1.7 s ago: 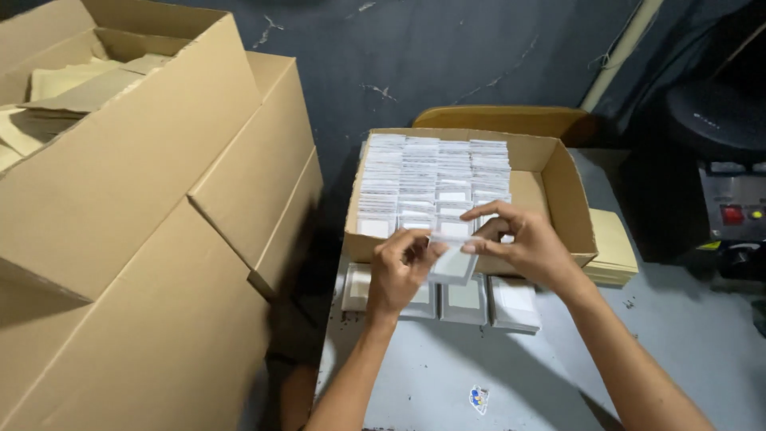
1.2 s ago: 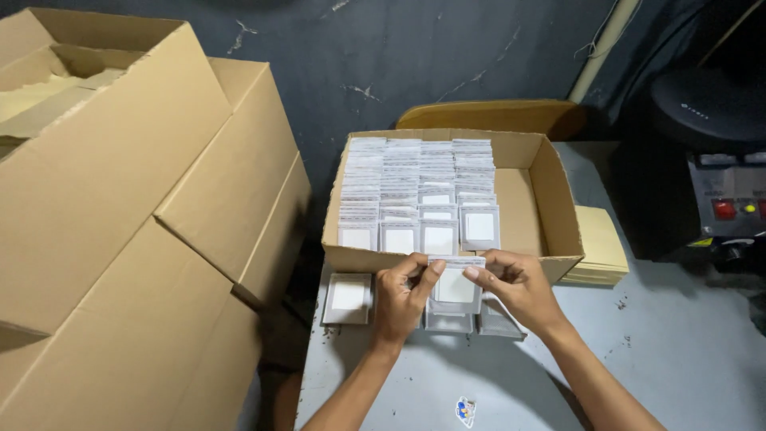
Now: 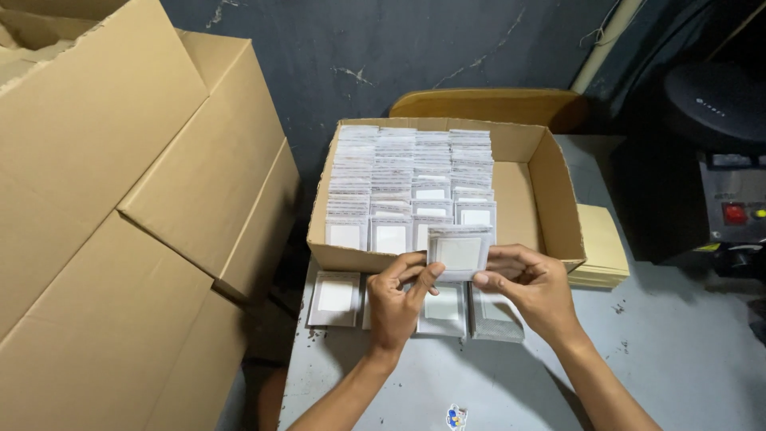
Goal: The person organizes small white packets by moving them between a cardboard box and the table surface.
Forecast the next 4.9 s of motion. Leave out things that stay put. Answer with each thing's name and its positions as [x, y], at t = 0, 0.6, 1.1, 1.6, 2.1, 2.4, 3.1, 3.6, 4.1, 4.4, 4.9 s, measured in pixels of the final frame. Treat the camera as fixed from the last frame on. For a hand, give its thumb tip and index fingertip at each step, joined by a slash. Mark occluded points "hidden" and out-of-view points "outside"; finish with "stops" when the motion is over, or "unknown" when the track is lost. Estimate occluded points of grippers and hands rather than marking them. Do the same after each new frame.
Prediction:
small bunch of white packets: [458, 253] [455, 273] [466, 301] [451, 269] [464, 248] [477, 253] [465, 269] [457, 291] [472, 270] [487, 263] [494, 257]
left hand: [440, 267]/[435, 270] [434, 265]/[441, 280] [471, 297]/[465, 330] [448, 272]/[436, 280] [455, 279]/[432, 244] [458, 283]/[434, 240] [445, 266]/[440, 274] [444, 267]/[445, 275] [451, 271]/[444, 272] [455, 276]/[449, 266] [467, 287]/[459, 282]
right hand: [476, 281]/[482, 258] [491, 271]/[485, 249] [473, 303]/[480, 257] [465, 297]/[466, 275] [474, 277]/[483, 252] [476, 276]/[483, 252] [467, 281]/[470, 272] [472, 274]/[470, 277] [458, 278]/[465, 266] [464, 276]/[475, 264] [476, 271]/[487, 253]

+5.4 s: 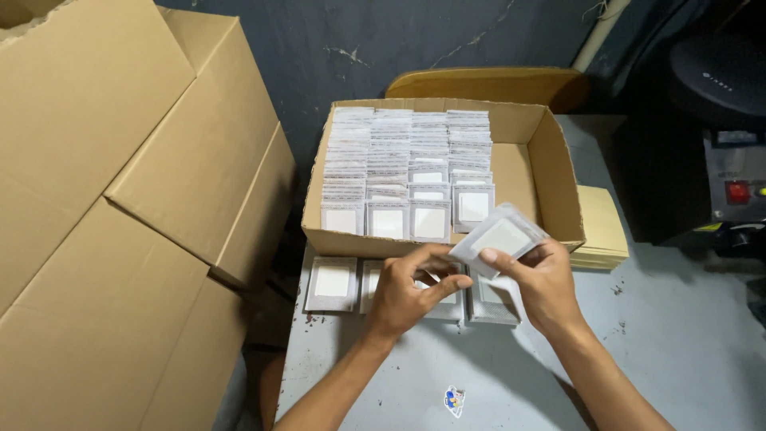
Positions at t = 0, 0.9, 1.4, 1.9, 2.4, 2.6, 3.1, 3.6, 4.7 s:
small bunch of white packets: [498, 241] [459, 234] [468, 265] [454, 274] [453, 255] [450, 255] [458, 241] [464, 257] [474, 235]
left hand: [474, 278]/[461, 261] [449, 260]/[443, 263] [420, 255]/[459, 250] [441, 260]/[433, 222] [448, 268]/[418, 204] [440, 257]/[410, 205] [449, 263]/[418, 206] [453, 264]/[442, 228] [452, 259]/[445, 272]
right hand: [479, 254]/[490, 240] [490, 248]/[486, 246] [481, 268]/[490, 257] [488, 262]/[476, 264] [477, 261]/[491, 217] [472, 266]/[484, 221] [477, 256]/[491, 217] [483, 256]/[498, 214] [481, 254]/[504, 208]

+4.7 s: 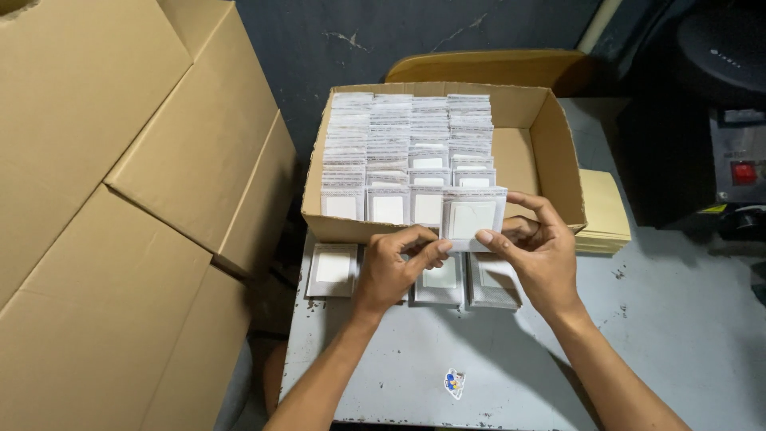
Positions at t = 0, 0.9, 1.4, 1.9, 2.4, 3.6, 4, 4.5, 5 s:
small bunch of white packets: [473, 219] [446, 237] [389, 270] [383, 271] stops
left hand: [450, 243]/[443, 257] [334, 261]/[334, 260] [348, 285]/[343, 273] [354, 280]/[344, 271] [361, 277]/[352, 268] [354, 270]/[350, 264] [363, 266]/[339, 280] [342, 263]/[332, 217] [349, 262]/[339, 217]
right hand: [480, 238]/[503, 192] [450, 270]/[455, 252] [397, 297]/[395, 281] [392, 289]/[394, 277] [394, 289]/[398, 278] [378, 301]/[373, 283] [463, 233]/[471, 260] [467, 227]/[468, 228] [468, 225]/[469, 230]

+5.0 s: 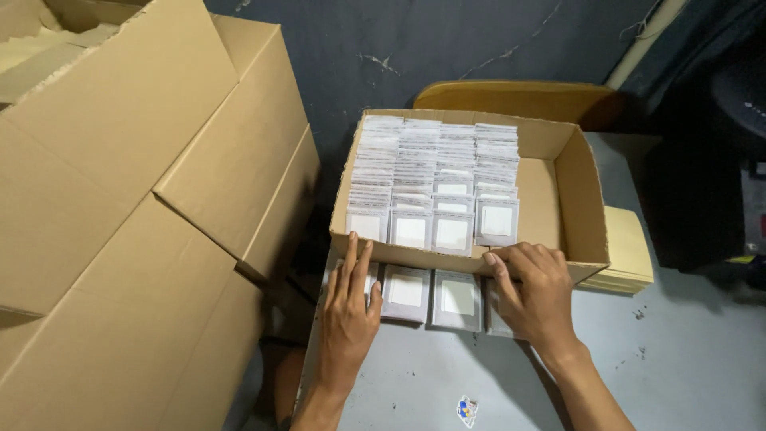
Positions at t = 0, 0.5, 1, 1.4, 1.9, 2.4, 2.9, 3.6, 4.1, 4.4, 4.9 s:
small bunch of white packets: [366, 225] [366, 225] [370, 222] [369, 220] [369, 218] [487, 252] [509, 234] [489, 261] [488, 263] [493, 273] [487, 282]
left hand: [373, 284]/[368, 241] [394, 217]/[395, 204] [368, 205]/[379, 211] [365, 215]/[373, 216] [370, 214]/[369, 207] [487, 248]/[492, 226] [504, 255]/[487, 233] [469, 268]/[459, 245] [477, 272]/[457, 239] [483, 280]/[461, 250] [486, 280]/[459, 244]
right hand: [492, 258]/[492, 262] [489, 263]/[485, 264] [487, 265]/[488, 264] [489, 271]/[487, 268] [488, 272]/[486, 270] [501, 275]/[511, 243] [525, 251]/[519, 254] [501, 267]/[497, 266] stops

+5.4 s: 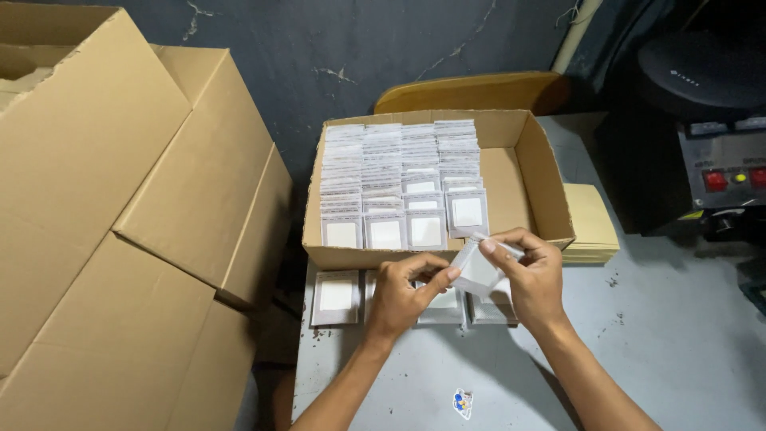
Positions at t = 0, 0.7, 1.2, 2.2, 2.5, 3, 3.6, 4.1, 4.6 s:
small bunch of white packets: [481, 266] [446, 243] [454, 236] [466, 238] [478, 271] [461, 259] [440, 250] [445, 230] [445, 231]
left hand: [459, 272]/[452, 275] [421, 245]/[420, 244] [437, 257]/[425, 239] [434, 253]/[437, 256] [449, 265]/[456, 268] [450, 269]/[464, 274] [423, 249]/[419, 243] [435, 256]/[417, 234] [438, 258]/[417, 236]
right hand: [481, 244]/[483, 243] [451, 264]/[453, 251] [466, 251]/[471, 224] [476, 253]/[484, 242] [475, 270]/[467, 224] [478, 262]/[489, 220] [451, 270]/[454, 265] [475, 244]/[482, 227] [474, 252]/[485, 219]

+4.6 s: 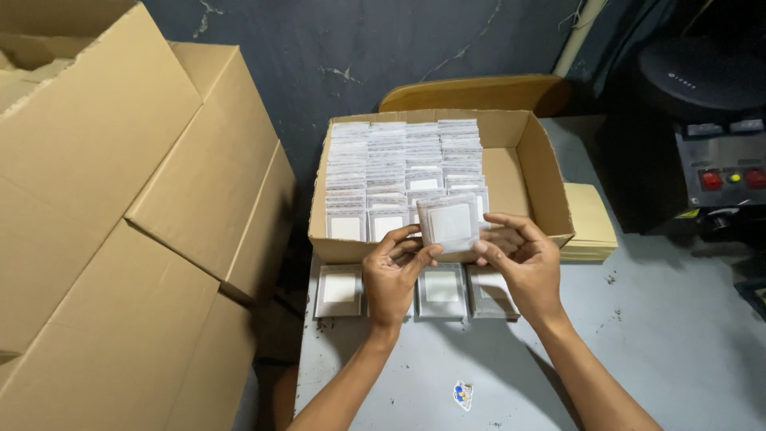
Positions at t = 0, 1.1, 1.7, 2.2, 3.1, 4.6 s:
small bunch of white packets: [450, 224] [465, 238] [445, 255] [335, 293] [320, 299] [318, 311]
left hand: [443, 250]/[423, 229] [440, 247]/[440, 248] [418, 266]/[418, 263] [313, 301]/[314, 292] [297, 309]/[299, 298] [305, 303]/[302, 293]
right hand: [478, 244]/[489, 213] [481, 242]/[499, 216] [466, 257]/[483, 237] [352, 304]/[368, 278] [349, 296]/[344, 285] [329, 327]/[321, 314]

